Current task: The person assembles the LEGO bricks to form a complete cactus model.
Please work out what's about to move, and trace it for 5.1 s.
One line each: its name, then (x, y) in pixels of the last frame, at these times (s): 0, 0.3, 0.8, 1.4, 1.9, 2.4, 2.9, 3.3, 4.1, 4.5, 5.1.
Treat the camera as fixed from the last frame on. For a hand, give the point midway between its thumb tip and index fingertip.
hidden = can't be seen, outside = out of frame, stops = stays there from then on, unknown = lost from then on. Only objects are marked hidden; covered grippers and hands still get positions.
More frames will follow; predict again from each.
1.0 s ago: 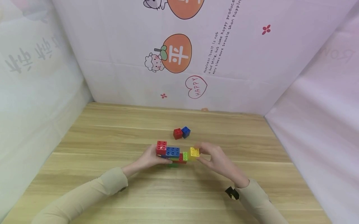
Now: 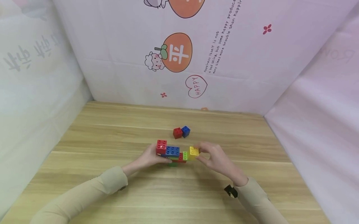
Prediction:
right hand: (197, 153) (198, 154) (197, 154) (196, 153) (196, 153) (196, 153) (197, 153) (197, 153) (197, 153) (201, 150) (201, 139)

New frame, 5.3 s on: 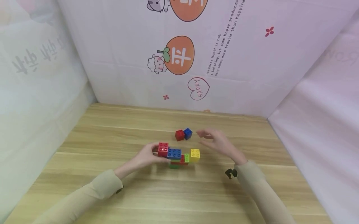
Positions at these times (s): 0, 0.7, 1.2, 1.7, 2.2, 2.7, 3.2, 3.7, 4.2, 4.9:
blue square LEGO brick: (188, 134) (188, 134) (188, 133) (187, 135) (189, 137) (191, 139) (191, 137) (189, 136) (186, 138) (180, 145)
right hand: (201, 138) (196, 134) (193, 132) (193, 134) (194, 137) (195, 138) (195, 137) (193, 136) (190, 138) (184, 146)

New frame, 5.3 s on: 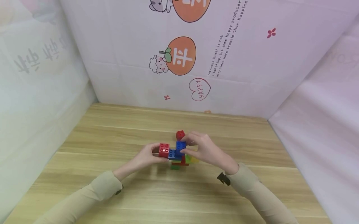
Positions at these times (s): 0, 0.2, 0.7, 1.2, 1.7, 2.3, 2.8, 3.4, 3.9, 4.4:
right hand: (185, 148) (184, 149) (183, 150) (182, 151) (181, 152) (181, 151) (181, 152) (185, 142) (187, 136) (188, 134)

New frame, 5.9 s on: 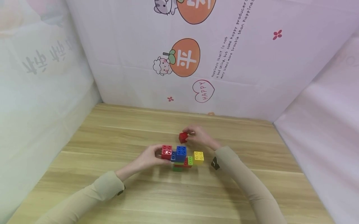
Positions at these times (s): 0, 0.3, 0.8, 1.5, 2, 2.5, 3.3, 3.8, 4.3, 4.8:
red square LEGO brick: (183, 138) (183, 137) (185, 137) (185, 137) (185, 138) (185, 138) (184, 144) (183, 146) stops
right hand: (188, 136) (188, 136) (189, 135) (190, 136) (191, 137) (191, 138) (189, 143) (188, 146) stops

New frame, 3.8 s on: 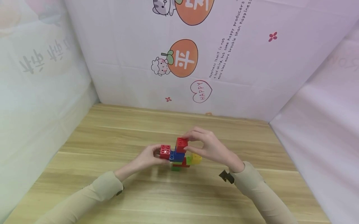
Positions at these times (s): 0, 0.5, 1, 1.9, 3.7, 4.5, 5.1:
right hand: (187, 145) (186, 146) (185, 146) (184, 149) (185, 148) (196, 155) (200, 157)

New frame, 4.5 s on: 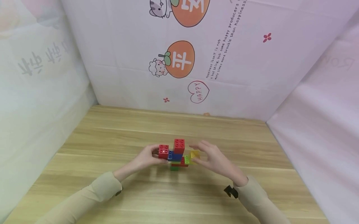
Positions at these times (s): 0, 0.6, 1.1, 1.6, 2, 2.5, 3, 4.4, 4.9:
multicolored LEGO cactus model: (176, 161) (176, 160) (176, 160) (176, 157) (176, 155) (177, 152) (177, 149) stops
yellow square LEGO brick: (195, 156) (195, 155) (194, 155) (195, 154) (195, 152) (195, 150) (194, 147) stops
blue square LEGO brick: (178, 156) (178, 156) (178, 155) (178, 152) (178, 149) (178, 144) (178, 140) stops
red square LEGO brick: (179, 146) (179, 146) (179, 145) (179, 141) (179, 138) (179, 133) (178, 129) (178, 130) (177, 131)
left hand: (171, 156) (167, 155) (166, 154) (166, 151) (166, 146) (167, 142) stops
right hand: (194, 154) (198, 156) (198, 156) (199, 154) (199, 152) (199, 149) (198, 144) stops

